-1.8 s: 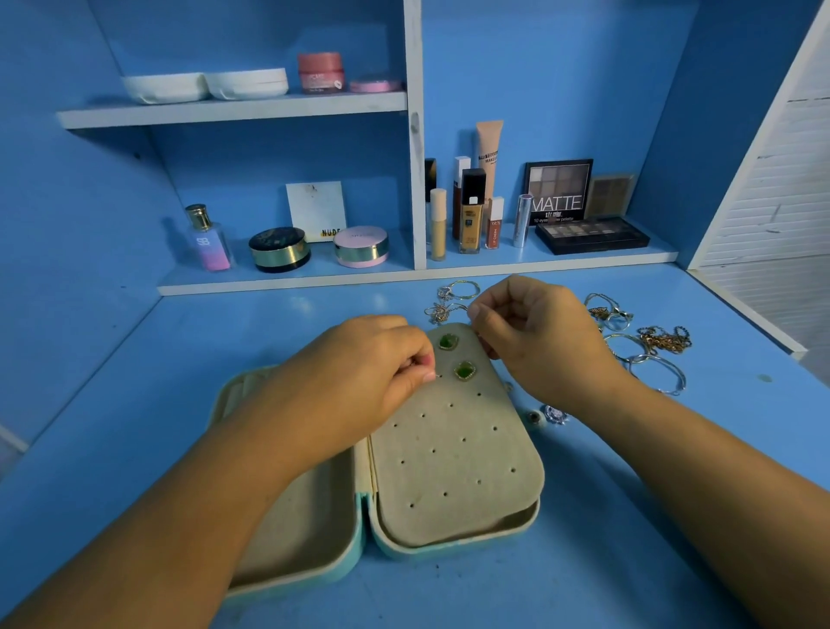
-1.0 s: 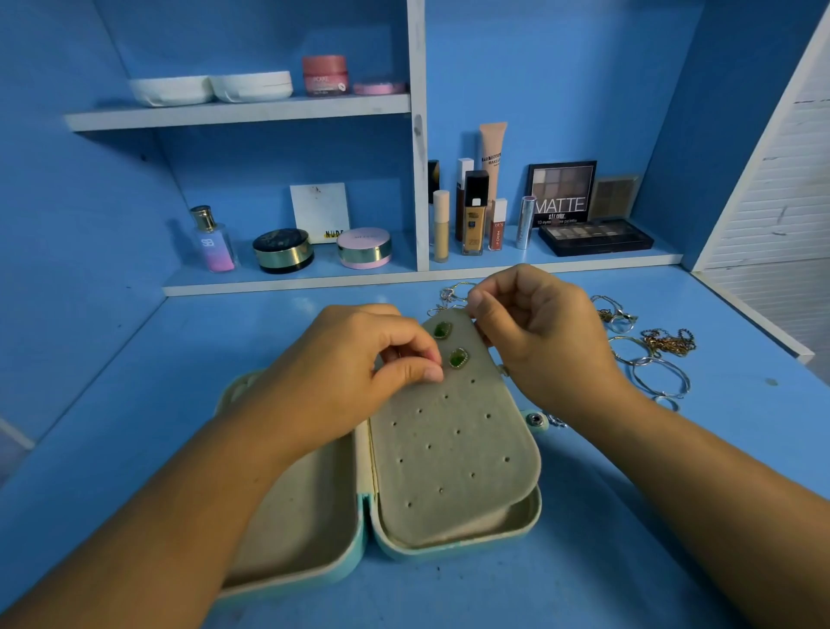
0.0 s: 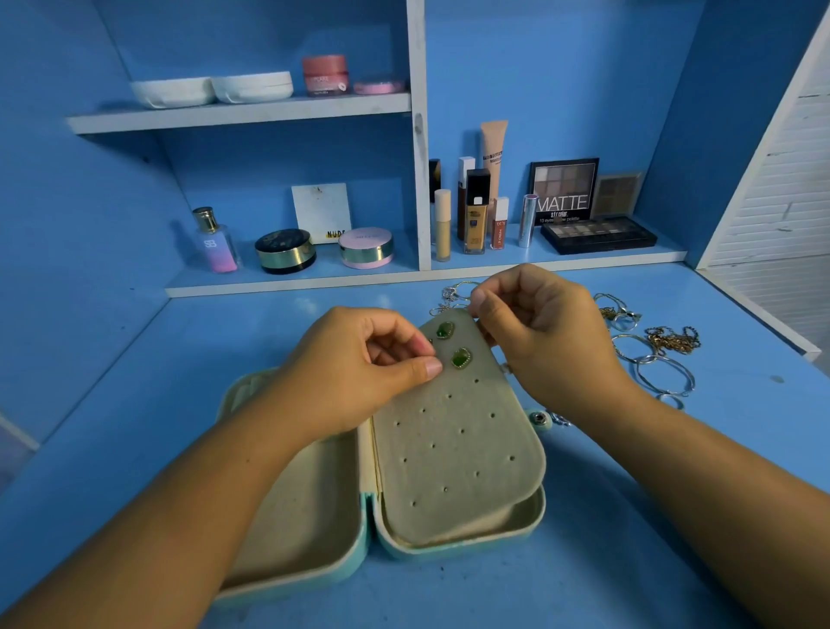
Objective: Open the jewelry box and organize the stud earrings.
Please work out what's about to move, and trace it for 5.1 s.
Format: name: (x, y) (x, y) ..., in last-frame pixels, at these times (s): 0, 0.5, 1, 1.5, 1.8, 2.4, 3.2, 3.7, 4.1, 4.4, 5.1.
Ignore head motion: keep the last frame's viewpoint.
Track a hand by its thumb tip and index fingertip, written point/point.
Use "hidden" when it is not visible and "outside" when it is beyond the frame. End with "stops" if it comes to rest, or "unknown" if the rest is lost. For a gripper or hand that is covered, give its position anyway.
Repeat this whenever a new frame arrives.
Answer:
teal jewelry box with perforated earring flap: (437, 445) (414, 428) (386, 437) (388, 435) (394, 432) (397, 434) (393, 430) (390, 430) (392, 433) (394, 434) (389, 429)
left hand: (442, 365)/(433, 355) (408, 356)/(417, 300) (361, 360)/(378, 295) (369, 371)/(375, 299) (373, 366)/(376, 301) stops
right hand: (472, 294)/(473, 304) (467, 300)/(455, 301) (445, 396)/(444, 392) (451, 392)/(446, 388) (449, 396)/(448, 395) (451, 387)/(441, 387) (443, 359)/(441, 362) (446, 420)/(450, 416) (445, 406)/(443, 407) (439, 424)/(437, 416) (420, 352)/(420, 359)

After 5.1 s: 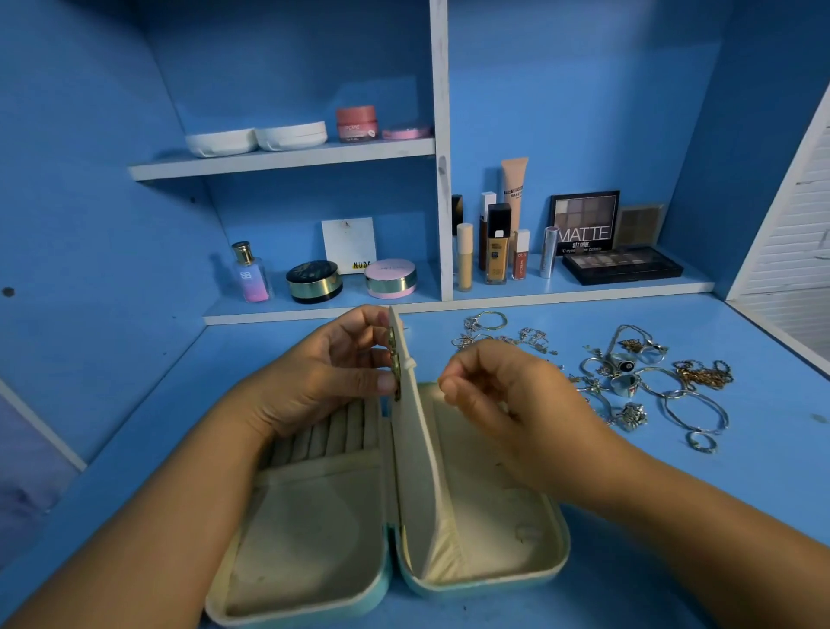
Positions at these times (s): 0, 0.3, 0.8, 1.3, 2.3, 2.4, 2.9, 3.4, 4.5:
teal jewelry box with perforated earring flap: (412, 460) (415, 460) (417, 459) (417, 462) (421, 461) (420, 461) (422, 461) (420, 460) (449, 472)
left hand: (396, 394)/(404, 334) (398, 389)/(404, 334) (399, 391)/(405, 335) (400, 392)/(405, 337) (401, 390)/(408, 335) (400, 391)/(408, 336) (402, 391)/(412, 336) (400, 392)/(407, 335) (436, 412)/(446, 345)
right hand: (443, 384)/(444, 391) (424, 380)/(419, 387) (421, 385)/(417, 391) (422, 384)/(419, 392) (423, 384)/(418, 393) (424, 383)/(419, 392) (421, 383)/(418, 391) (418, 383)/(408, 380) (473, 369)/(460, 348)

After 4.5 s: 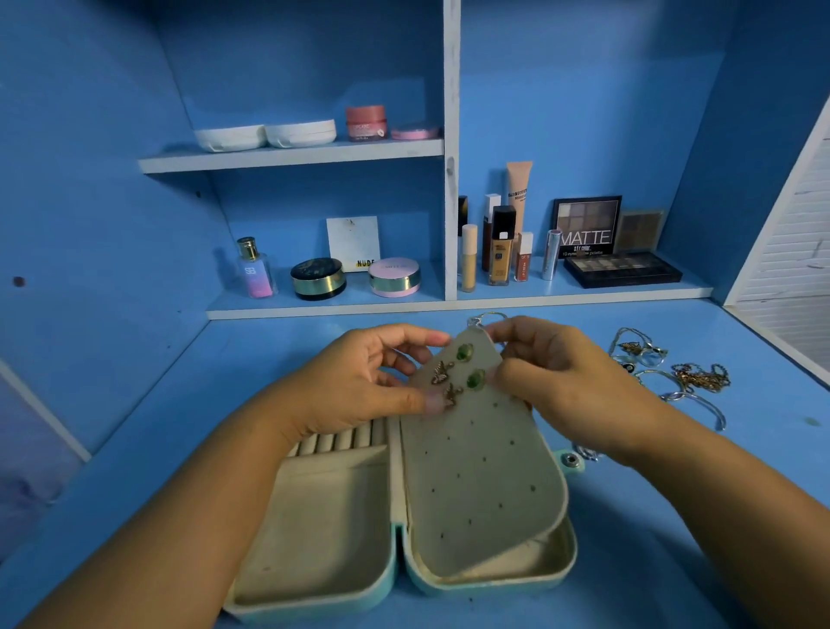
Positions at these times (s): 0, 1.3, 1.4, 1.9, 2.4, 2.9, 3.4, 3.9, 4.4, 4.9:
teal jewelry box with perforated earring flap: (456, 467) (463, 483) (463, 483) (463, 483) (463, 483) (463, 483) (463, 483) (465, 484) (466, 479) (470, 476)
left hand: (443, 408)/(453, 343) (483, 500)/(467, 378) (472, 495)/(464, 376) (463, 486)/(459, 380) (460, 467)/(457, 383) (473, 461)/(489, 398) (482, 446)/(493, 427) (494, 458)/(504, 444) (481, 435)/(483, 430) (488, 424)/(492, 424)
right hand: (480, 367)/(467, 346) (626, 330)/(613, 332) (612, 333)/(601, 335) (557, 362)/(552, 357) (480, 425)/(478, 430) (607, 320)/(600, 317) (583, 336)/(593, 346) (496, 351)/(495, 356) (490, 341)/(496, 355) (491, 321)/(491, 336)

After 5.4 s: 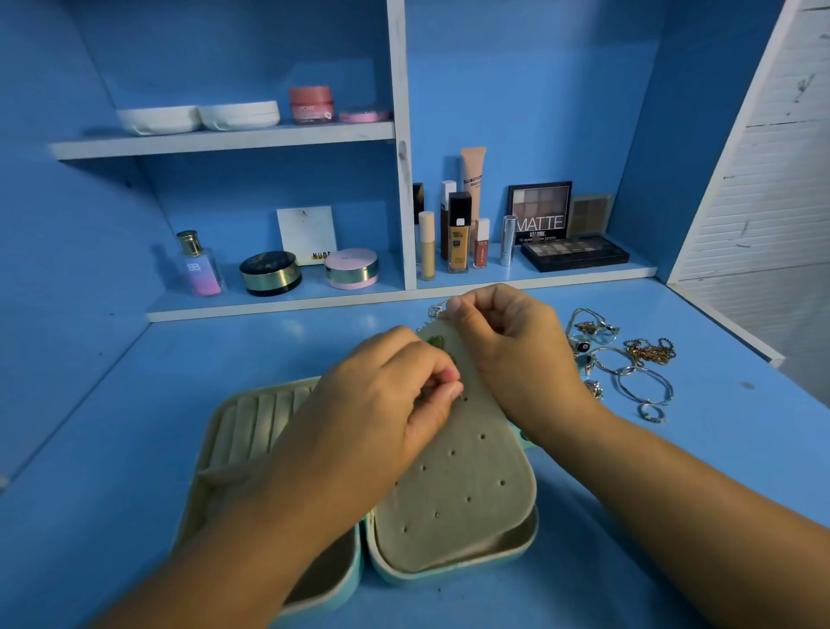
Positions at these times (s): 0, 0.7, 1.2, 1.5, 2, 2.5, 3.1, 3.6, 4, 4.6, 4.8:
teal jewelry box with perforated earring flap: (432, 463) (433, 463) (405, 447) (376, 456) (369, 456) (373, 454) (374, 457) (377, 457) (382, 457) (430, 458) (426, 463)
left hand: (455, 378)/(445, 378) (464, 402)/(459, 402) (424, 380)/(436, 306) (379, 382)/(380, 325) (367, 377)/(362, 323) (367, 377)/(366, 322) (372, 381)/(368, 326) (377, 380)/(373, 324) (385, 376)/(380, 320) (415, 479)/(383, 353) (412, 471)/(384, 364)
right hand: (450, 295)/(448, 311) (451, 299)/(449, 314) (447, 304)/(434, 316) (422, 336)/(408, 346) (391, 364)/(378, 371) (386, 363)/(375, 371) (381, 368)/(368, 372) (374, 374)/(372, 375) (379, 373)/(377, 379) (464, 385)/(442, 347) (462, 394)/(442, 357)

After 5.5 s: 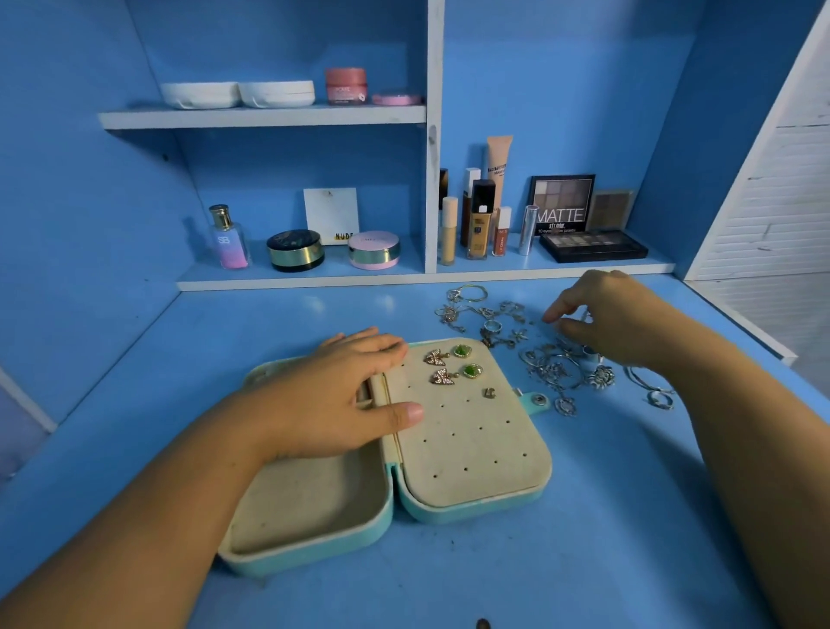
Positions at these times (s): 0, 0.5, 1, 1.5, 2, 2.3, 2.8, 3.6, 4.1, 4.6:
left hand: (422, 408)/(415, 334) (422, 390)/(414, 329) (421, 389)/(414, 328) (423, 391)/(414, 330) (424, 394)/(419, 329) (426, 396)/(433, 345) (424, 396)/(435, 350) (461, 413)/(474, 395) (445, 391)/(453, 389) (442, 386)/(450, 370)
right hand: (554, 316)/(540, 314) (538, 329)/(535, 326) (551, 321)/(541, 326) (529, 342)/(528, 346) (472, 363)/(463, 360) (545, 323)/(538, 323) (536, 328)/(538, 332) (480, 337)/(486, 343) (482, 332)/(480, 340) (481, 306)/(477, 326)

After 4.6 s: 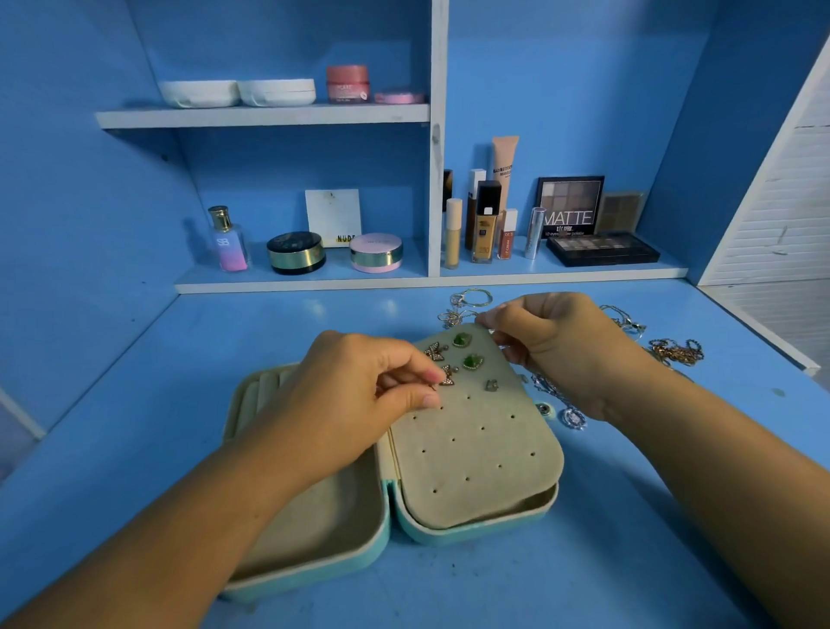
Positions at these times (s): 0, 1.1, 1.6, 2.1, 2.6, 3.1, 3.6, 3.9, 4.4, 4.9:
teal jewelry box with perforated earring flap: (454, 436) (434, 420) (434, 415) (408, 418) (407, 415) (410, 416) (417, 416) (419, 416) (419, 417) (439, 414)
small metallic stud earring: hidden hidden (440, 371) (399, 368) hidden hidden hidden hidden hidden (441, 364)
left hand: (443, 397)/(452, 379) (435, 368)/(443, 361) (439, 369)/(429, 290) (412, 370)/(408, 275) (388, 371)/(392, 281) (390, 370)/(390, 279) (395, 371)/(394, 281) (399, 371)/(393, 282) (400, 373)/(399, 283) (425, 384)/(419, 286)
right hand: (485, 312)/(481, 332) (467, 298)/(460, 305) (479, 293)/(470, 305) (451, 314)/(436, 319) (414, 360)/(406, 374) (412, 356)/(406, 367) (402, 361)/(402, 377) (403, 363)/(397, 374) (402, 371)/(404, 373) (468, 305)/(454, 284)

